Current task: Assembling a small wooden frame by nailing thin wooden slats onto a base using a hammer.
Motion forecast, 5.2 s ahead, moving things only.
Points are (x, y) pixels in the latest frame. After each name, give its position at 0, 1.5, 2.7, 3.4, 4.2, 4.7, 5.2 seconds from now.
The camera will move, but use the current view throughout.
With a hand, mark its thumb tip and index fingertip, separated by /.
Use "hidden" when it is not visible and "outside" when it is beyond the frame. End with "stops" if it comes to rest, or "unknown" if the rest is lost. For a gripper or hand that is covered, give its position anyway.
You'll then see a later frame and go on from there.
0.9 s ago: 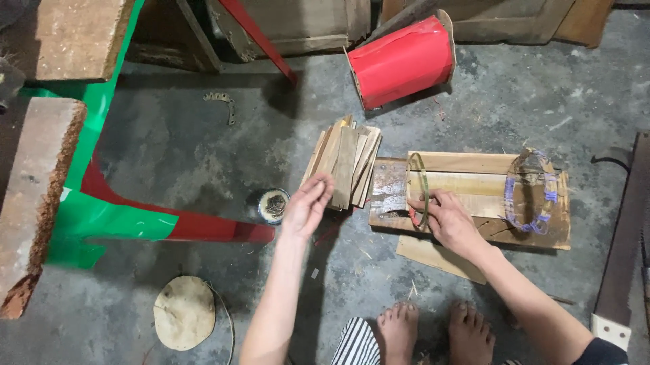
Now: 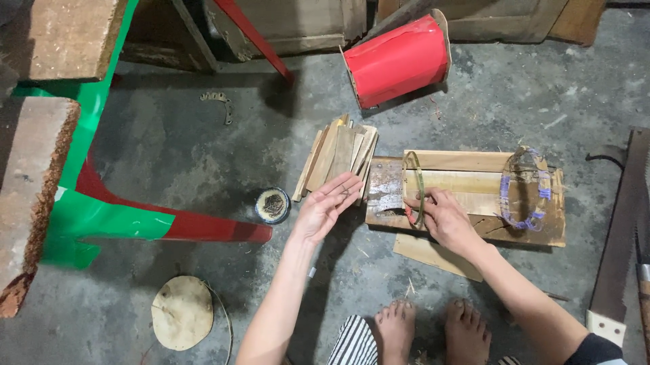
left hand: (344, 201)/(349, 173) (277, 203)/(273, 197) (389, 196)/(393, 190) (396, 195)/(392, 182) (402, 196)/(405, 189) stops
right hand: (428, 216)/(408, 204) (427, 217)/(409, 205) (425, 219)/(415, 216) stops

